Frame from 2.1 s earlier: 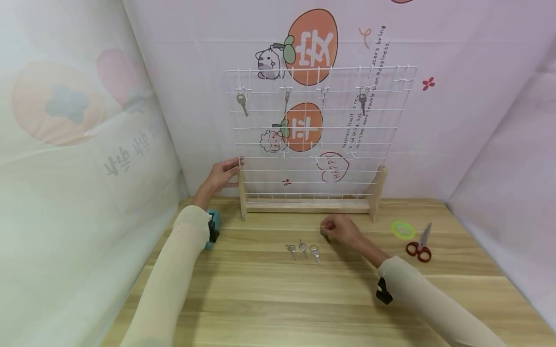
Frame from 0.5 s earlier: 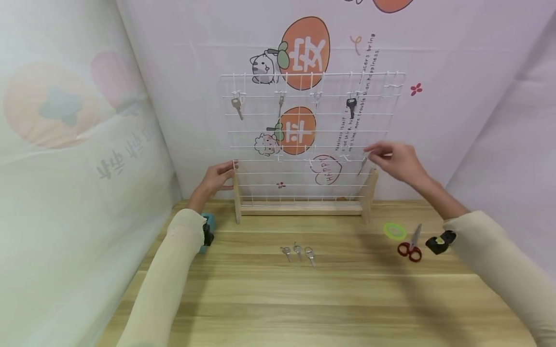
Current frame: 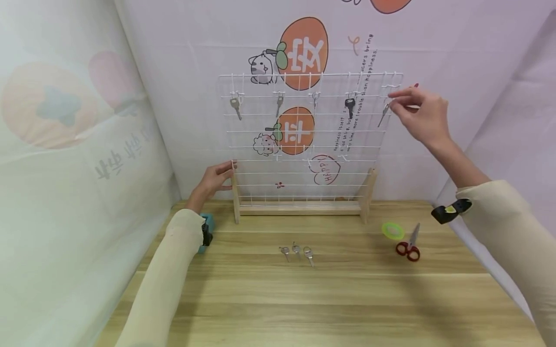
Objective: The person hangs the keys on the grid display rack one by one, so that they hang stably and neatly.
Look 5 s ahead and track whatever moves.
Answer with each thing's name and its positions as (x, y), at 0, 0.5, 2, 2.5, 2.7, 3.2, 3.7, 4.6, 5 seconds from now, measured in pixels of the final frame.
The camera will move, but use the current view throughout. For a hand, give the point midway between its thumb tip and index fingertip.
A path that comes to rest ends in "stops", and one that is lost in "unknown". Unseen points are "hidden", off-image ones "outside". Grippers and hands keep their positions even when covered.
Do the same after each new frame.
silver key with ring: (384, 113) (394, 99) (386, 98) stops
silver key with ring: (285, 252) (285, 252) (285, 252) (285, 252) (285, 252) (285, 252) (284, 250) (277, 227) (276, 190)
right hand: (396, 100) (406, 84) (345, 159) (317, 194) (307, 207) (293, 231) (287, 248) (283, 222) (282, 183)

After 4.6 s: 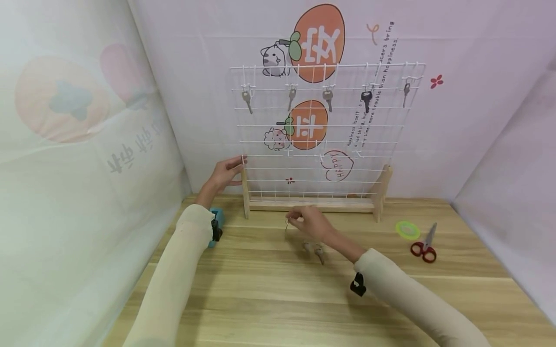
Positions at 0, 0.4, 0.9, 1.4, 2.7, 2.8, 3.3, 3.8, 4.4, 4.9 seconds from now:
silver key with ring: (287, 224) (287, 187) (289, 167) (293, 216) (295, 226) (295, 226) (296, 227) (295, 209) (290, 177) (287, 167)
right hand: (293, 219) (293, 180) (295, 157) (295, 163) (308, 227) (308, 228) (307, 223) (303, 203) (296, 168) (294, 157)

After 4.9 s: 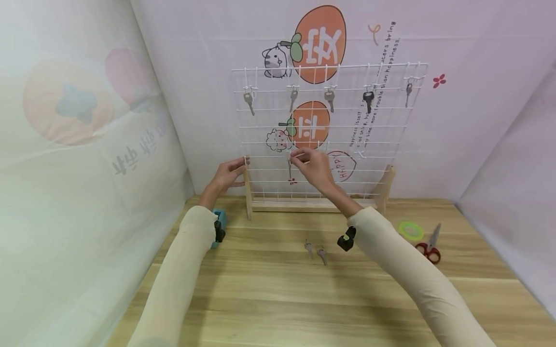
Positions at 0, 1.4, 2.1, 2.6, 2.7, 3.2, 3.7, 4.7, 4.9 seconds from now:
silver key with ring: (308, 248) (308, 248) (310, 247) (307, 244) (307, 244) (310, 224) (323, 181) (322, 168) (322, 168)
right hand: (296, 158) (313, 221) (314, 241) (312, 239) (312, 238) (315, 219) (329, 174) (337, 169) (338, 179)

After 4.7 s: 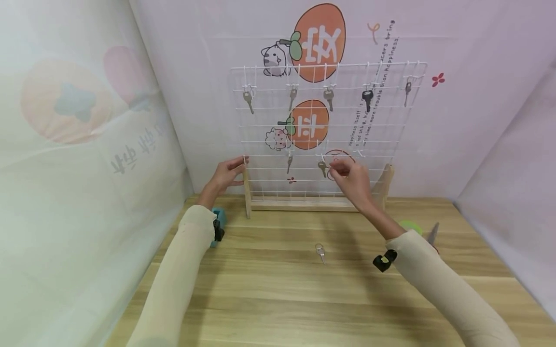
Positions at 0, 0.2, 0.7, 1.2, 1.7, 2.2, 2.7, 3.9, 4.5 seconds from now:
silver key with ring: (321, 253) (321, 253) (321, 253) (321, 253) (323, 253) (330, 252) (340, 227) (367, 164) (362, 163)
right hand: (336, 168) (338, 178) (332, 216) (328, 242) (327, 249) (334, 244) (347, 223) (374, 157) (370, 155)

